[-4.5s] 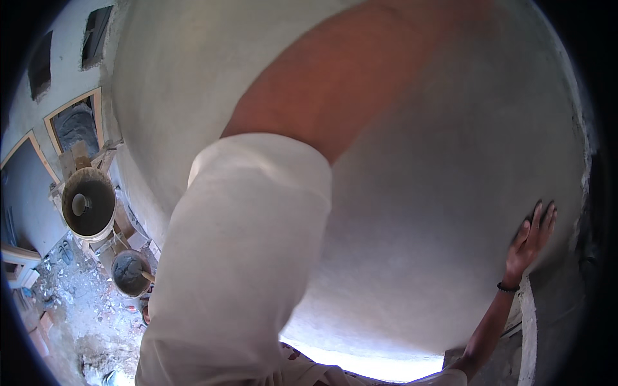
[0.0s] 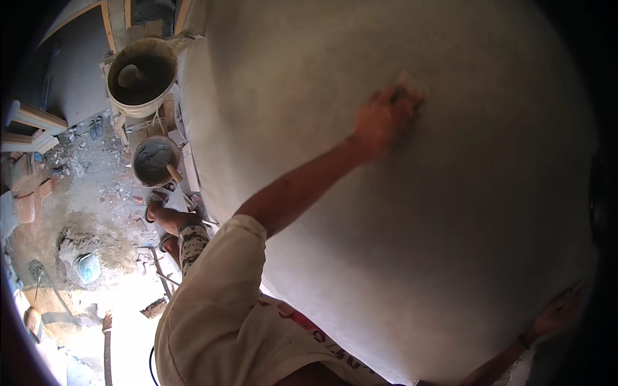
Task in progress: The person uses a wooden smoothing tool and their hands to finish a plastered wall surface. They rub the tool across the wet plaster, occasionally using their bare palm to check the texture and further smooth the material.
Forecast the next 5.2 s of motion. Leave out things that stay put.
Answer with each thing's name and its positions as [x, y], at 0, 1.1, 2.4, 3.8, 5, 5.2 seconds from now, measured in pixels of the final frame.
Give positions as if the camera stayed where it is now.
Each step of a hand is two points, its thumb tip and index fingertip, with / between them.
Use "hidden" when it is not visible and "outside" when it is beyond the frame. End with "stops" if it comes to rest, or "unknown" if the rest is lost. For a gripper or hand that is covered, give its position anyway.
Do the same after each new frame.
wooden plastering float: [404, 101] [331, 107] [213, 161] [148, 82] [208, 71] [366, 89]
left hand: [400, 106]/[406, 86] [332, 102]/[329, 85] [214, 145]/[216, 141] [164, 72]/[164, 71] [213, 65]/[207, 53] [369, 99]/[375, 70]
right hand: [568, 298]/[577, 286] [455, 109]/[457, 74] [371, 184]/[373, 173] [360, 219]/[371, 211] [359, 212]/[360, 197] [425, 268]/[434, 259]

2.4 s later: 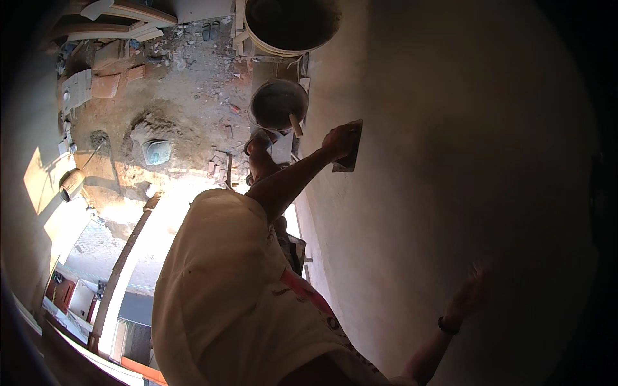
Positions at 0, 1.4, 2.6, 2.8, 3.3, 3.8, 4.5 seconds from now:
wooden plastering float: [350, 146] [296, 20] [399, 72] [527, 241] [571, 242] [572, 262] [581, 214]
left hand: [359, 131]/[360, 126] [319, 17]/[318, 15] [409, 71]/[403, 46] [522, 248]/[543, 229] [561, 249]/[580, 252] [571, 256]/[585, 252] [578, 229]/[587, 214]
right hand: [470, 277]/[477, 265] [442, 284]/[454, 281] [447, 288]/[457, 283] [450, 354]/[459, 354] [435, 376]/[446, 380] [438, 376]/[449, 380] [440, 376]/[451, 379]

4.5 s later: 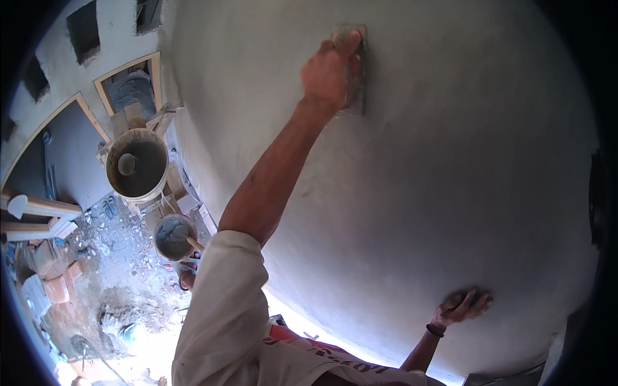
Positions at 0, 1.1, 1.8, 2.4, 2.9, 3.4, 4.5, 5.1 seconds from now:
wooden plastering float: [351, 66] [363, 88] [339, 79] [410, 109] [409, 35] [321, 42] [306, 65] [359, 107]
left hand: [362, 72]/[359, 57] [373, 96]/[378, 74] [350, 82]/[350, 61] [403, 98]/[404, 78] [414, 37]/[422, 17] [330, 37]/[329, 22] [314, 57]/[311, 47] [359, 71]/[363, 60]

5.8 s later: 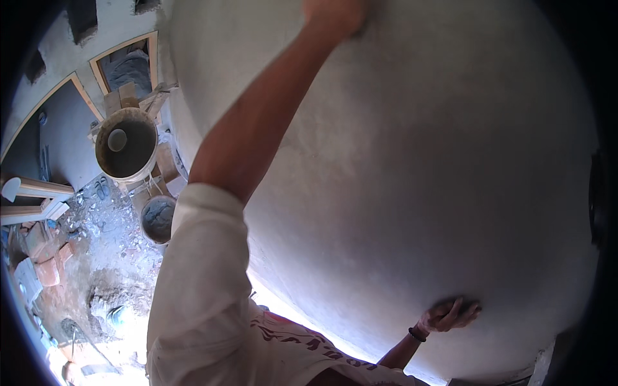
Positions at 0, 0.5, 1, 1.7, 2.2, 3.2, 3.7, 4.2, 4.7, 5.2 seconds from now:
wooden plastering float: [355, 12] [401, 41] [385, 22] [400, 49] [331, 17] [392, 55] [359, 99] [363, 90] [416, 104] [432, 89]
left hand: outside [394, 13]/outside [395, 13]/outside [388, 29]/[385, 12] [340, 2]/outside [388, 44]/[388, 25] [355, 100]/[356, 76] [365, 85]/[370, 63] [410, 96]/[420, 76] [434, 77]/[440, 57]

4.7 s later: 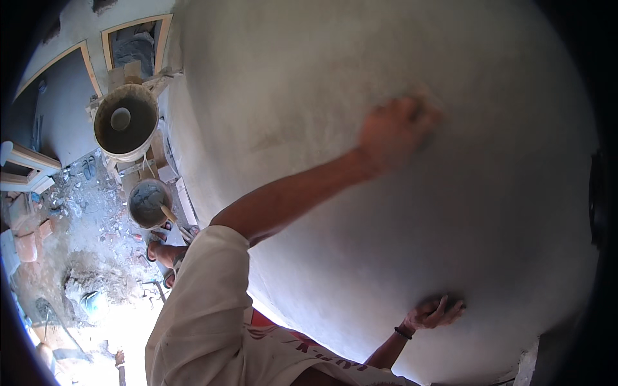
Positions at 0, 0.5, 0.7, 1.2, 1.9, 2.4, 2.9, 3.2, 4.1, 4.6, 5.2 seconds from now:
wooden plastering float: [418, 114] [434, 102] [437, 3] [394, 24] [338, 61] [358, 62] [378, 11] [368, 115] [361, 112] [407, 96] [366, 38]
left hand: [413, 107]/[425, 91] [436, 92]/[443, 76] [442, 7]/outside outside [339, 46]/[336, 33] [368, 60]/[370, 43] outside [373, 106]/[379, 86] [366, 109]/[375, 91] [399, 93]/[414, 81] [382, 41]/[378, 32]
right hand: [439, 304]/[447, 294] [438, 303]/[446, 293] [437, 303]/[445, 293] [435, 304]/[443, 294] [437, 305]/[446, 295] [436, 306]/[446, 297] [433, 306]/[445, 294] [427, 307]/[440, 294] [426, 310]/[445, 298] [433, 310]/[449, 301] [435, 303]/[446, 295]

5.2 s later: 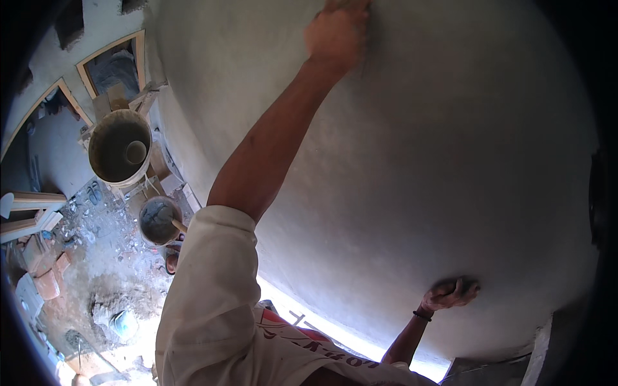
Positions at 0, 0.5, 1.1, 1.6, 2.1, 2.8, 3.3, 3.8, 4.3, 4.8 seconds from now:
wooden plastering float: [355, 29] [388, 53] [495, 67] [333, 88] [322, 24] [272, 74] [274, 77] [403, 0] outside outside
left hand: [372, 30]/[367, 20] [400, 45]/[405, 29] [494, 67]/[507, 54] [332, 78]/[331, 63] [327, 22]/[329, 5] [277, 70]/[271, 53] [280, 73]/[274, 55] [400, 15]/outside outside outside
right hand: [452, 287]/[462, 279] [451, 286]/[459, 275] [454, 286]/[459, 276] [474, 281]/[482, 269] [463, 235]/[484, 222] [362, 31]/outside [392, 7]/outside [491, 3]/outside [524, 42]/[521, 10] [450, 10]/outside

